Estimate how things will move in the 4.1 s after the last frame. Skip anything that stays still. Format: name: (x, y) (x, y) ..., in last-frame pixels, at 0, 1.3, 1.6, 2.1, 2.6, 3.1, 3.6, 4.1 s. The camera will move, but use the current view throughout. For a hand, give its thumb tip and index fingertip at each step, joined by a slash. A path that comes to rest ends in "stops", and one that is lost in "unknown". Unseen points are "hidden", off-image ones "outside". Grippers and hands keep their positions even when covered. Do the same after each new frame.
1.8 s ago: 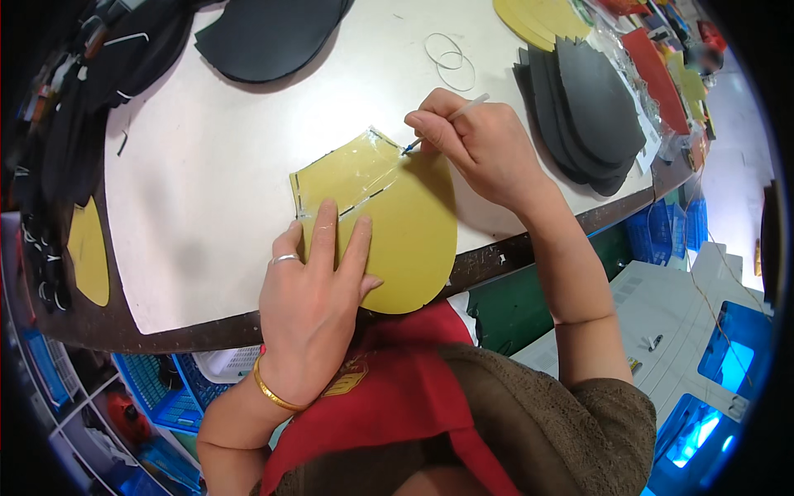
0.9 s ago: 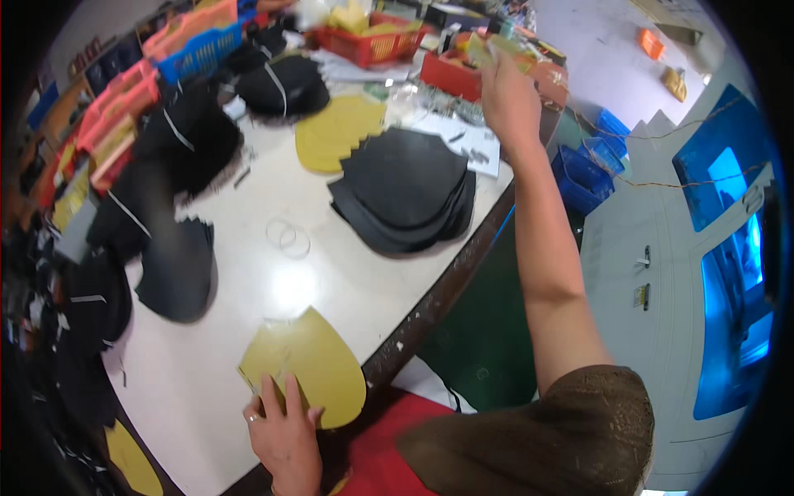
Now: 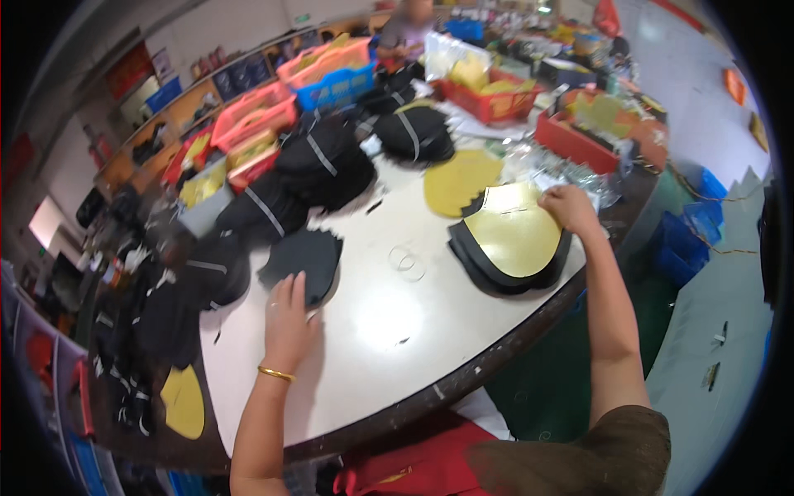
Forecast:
yellow slotted template: (514, 228) (395, 354) (387, 370) (386, 372) (385, 370) (397, 381) (393, 378) (385, 369)
silver marking pen: hidden hidden (407, 312) (403, 319) (396, 314) (350, 347) (333, 321) (380, 292)
black leather piece: (304, 262) (341, 377) (329, 366) hidden hidden hidden hidden hidden
left hand: (312, 317)/(304, 281) (404, 426)/(393, 407) (382, 419)/(361, 394) (384, 420)/(363, 395) (383, 417)/(364, 393) (389, 408)/(367, 385) (390, 406)/(373, 377) (386, 413)/(372, 378)
right hand: (540, 200)/(545, 202) (415, 308)/(414, 305) (394, 328)/(395, 316) (392, 331)/(393, 317) (389, 326)/(396, 312) (333, 364)/(345, 360) (321, 341)/(332, 336) (361, 302)/(372, 303)

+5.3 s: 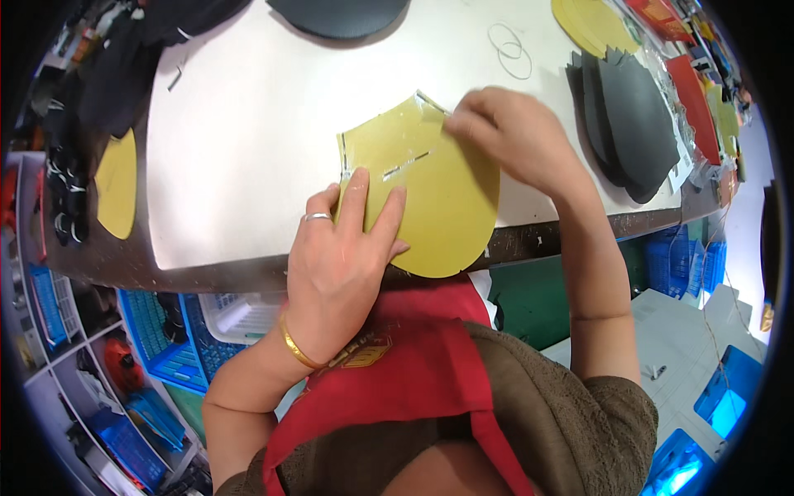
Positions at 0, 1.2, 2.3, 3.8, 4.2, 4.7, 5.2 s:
yellow slotted template: (424, 186) (427, 188) (430, 187) (428, 188) (426, 192) (430, 184) (647, 129)
silver marking pen: hidden (493, 120) hidden (522, 90) (498, 113) (482, 100) (488, 111)
black leather piece: (337, 14) (344, 161) hidden hidden hidden hidden hidden
black leather piece: hidden (337, 24) (337, 24) (337, 24) (337, 24) (337, 24) outside
left hand: (387, 246)/(395, 192) (386, 251)/(375, 197) (395, 251)/(388, 195) (391, 252)/(409, 193) (391, 249)/(406, 196) (392, 244)/(413, 185) (328, 47)/(349, 11)
right hand: (463, 111)/(471, 116) (464, 124)/(470, 118) (475, 86)/(484, 88) (478, 82)/(481, 94) (450, 112)/(453, 116) (479, 100)/(481, 99) (696, 144)/(693, 144)

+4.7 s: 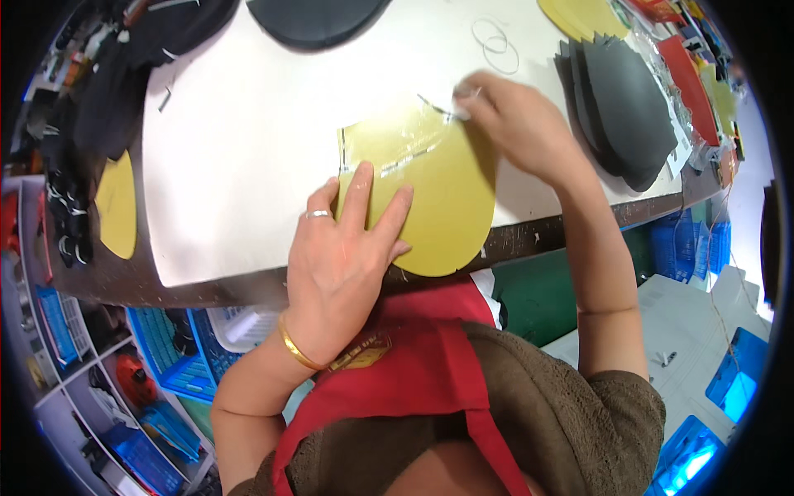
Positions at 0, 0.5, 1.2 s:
yellow slotted template: (422, 186) (642, 114) (417, 202)
silver marking pen: (469, 97) (477, 108) (487, 124)
black leather piece: (318, 19) outside (329, 174)
left hand: (388, 248)/(404, 189) (311, 56)/(328, 18) (384, 266)/(366, 218)
right hand: (466, 97)/(468, 95) (693, 125)/(690, 126) (453, 137)/(457, 126)

